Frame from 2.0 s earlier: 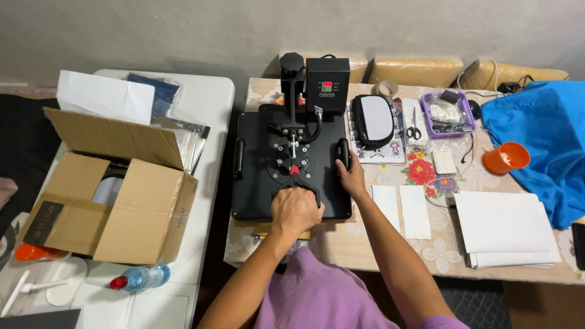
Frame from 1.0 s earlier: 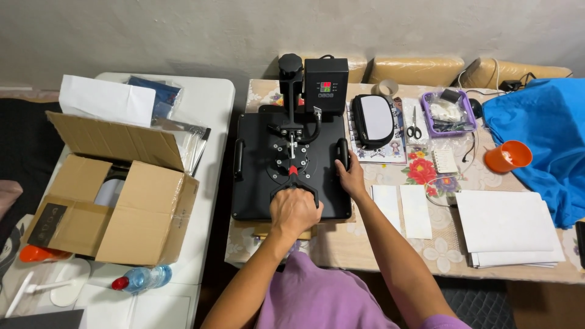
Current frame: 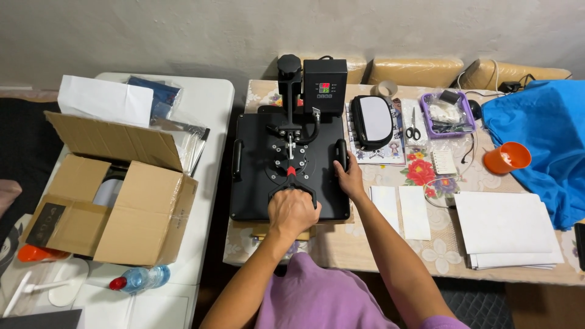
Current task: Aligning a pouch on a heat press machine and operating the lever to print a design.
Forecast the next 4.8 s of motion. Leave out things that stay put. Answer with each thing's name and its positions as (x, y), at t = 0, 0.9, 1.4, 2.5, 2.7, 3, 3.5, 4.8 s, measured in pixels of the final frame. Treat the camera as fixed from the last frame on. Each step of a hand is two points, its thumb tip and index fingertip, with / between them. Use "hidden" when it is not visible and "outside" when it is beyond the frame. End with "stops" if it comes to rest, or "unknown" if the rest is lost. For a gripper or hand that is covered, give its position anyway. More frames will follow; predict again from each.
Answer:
black swing-away heat press: (291, 163) (291, 163) (291, 162) (294, 155) (292, 155) (291, 155) (263, 148) (256, 151)
cardboard box with shipping label: (113, 196) (113, 196) (113, 196) (113, 196) (113, 196) (113, 196) (113, 196) (94, 192)
left hand: (312, 203)/(303, 208) (312, 204)/(303, 209) (313, 205)/(306, 202) (314, 90)/(300, 77) (311, 69)/(295, 58) (314, 65)/(282, 49) (301, 194)/(302, 177) (168, 153)/(160, 140)
right hand: (335, 161)/(346, 151) (335, 161)/(346, 150) (336, 161)/(346, 150) (340, 157)/(346, 151) (340, 159)/(346, 151) (336, 164)/(347, 153) (291, 187)/(306, 172) (294, 171)/(295, 169)

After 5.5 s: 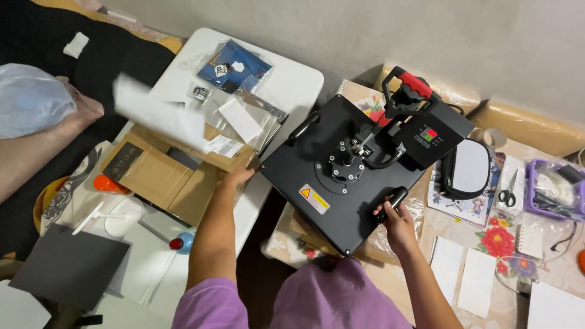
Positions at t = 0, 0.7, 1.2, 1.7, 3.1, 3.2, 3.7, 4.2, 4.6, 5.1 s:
black swing-away heat press: (346, 168) (345, 169) (337, 162) (339, 160) (328, 98) stops
cardboard box with shipping label: (178, 164) (183, 161) (181, 163) (171, 155) (168, 163) stops
brown teflon sheet: (395, 224) (395, 224) (395, 224) (395, 224) (395, 224) (395, 224) (359, 202) (364, 211) (367, 245) outside
left hand: (252, 168)/(241, 169) (243, 183)/(229, 166) (235, 192)/(229, 168) (225, 183)/(218, 162) (297, 257)/(294, 247) (295, 244)/(289, 234) (288, 221)/(287, 221) (291, 223)/(289, 222) (290, 254)/(290, 255) outside
right hand: (386, 202)/(385, 198) (387, 203)/(384, 198) (369, 202)/(366, 199) (368, 200)/(365, 198) (290, 186)/(289, 186) (318, 214)/(317, 212) (407, 265)/(409, 265) (435, 273)/(437, 271) (445, 313)/(448, 310) outside

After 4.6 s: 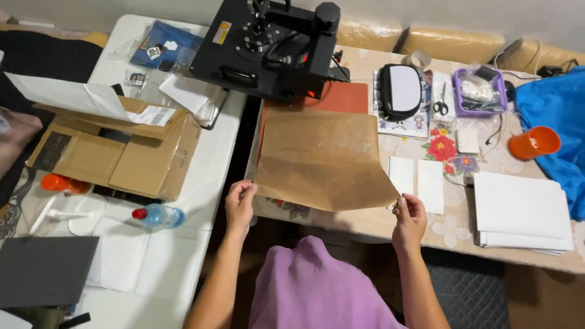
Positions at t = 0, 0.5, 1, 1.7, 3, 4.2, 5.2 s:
brown teflon sheet: (322, 160) outside (410, 328) (325, 206) (321, 197) (318, 205) (324, 188)
left hand: (254, 186)/(254, 187) (272, 288)/(274, 292) (273, 239)/(272, 241) (266, 206)/(266, 207) (295, 120)/(295, 130) (271, 189)/(263, 191) (259, 180)/(259, 181)
right hand: (401, 198)/(403, 196) (496, 290)/(499, 284) (467, 247)/(467, 241) (384, 219)/(384, 216) (346, 126)/(347, 131) (366, 195)/(382, 193) (405, 176)/(408, 175)

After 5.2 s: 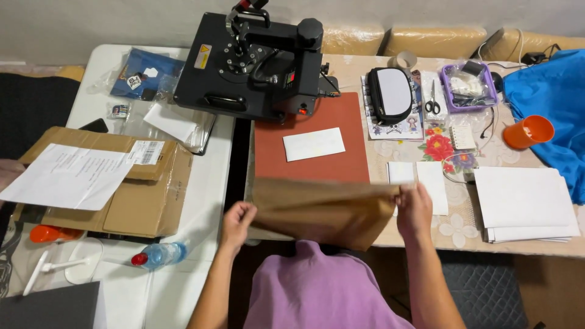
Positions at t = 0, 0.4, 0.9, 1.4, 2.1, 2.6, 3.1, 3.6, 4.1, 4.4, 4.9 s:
black swing-away heat press: (243, 64) (243, 64) (243, 64) (243, 64) (243, 64) (236, 77) (272, 125) (304, 136) stops
brown teflon sheet: (322, 210) (313, 172) (315, 165) (310, 157) (311, 153) (311, 152) (351, 152) (351, 152) hidden hidden hidden
left hand: (254, 207)/(255, 207) (265, 193)/(257, 191) (261, 163)/(254, 163) (256, 166)/(249, 161) (229, 121)/(220, 98) (238, 127)/(232, 111) (338, 167)/(330, 148) (261, 137)/(242, 129) (267, 145)/(242, 134) (266, 151)/(244, 140) (313, 68)/(304, 38)
right hand: (402, 189)/(406, 188) (356, 170)/(370, 161) (375, 179)/(377, 180) (371, 183)/(374, 181) (373, 180)/(382, 175) (360, 195)/(364, 205) (331, 175)/(339, 156) (356, 145)/(371, 130) (343, 100)/(353, 71) (339, 97)/(349, 70) (353, 136)/(369, 117)

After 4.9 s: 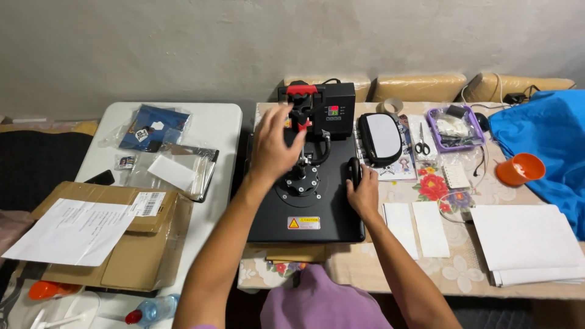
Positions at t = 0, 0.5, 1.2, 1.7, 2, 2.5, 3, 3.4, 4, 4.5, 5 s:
left hand: (303, 130)/(293, 105) (335, 85)/(314, 92) (329, 86)/(316, 90) stops

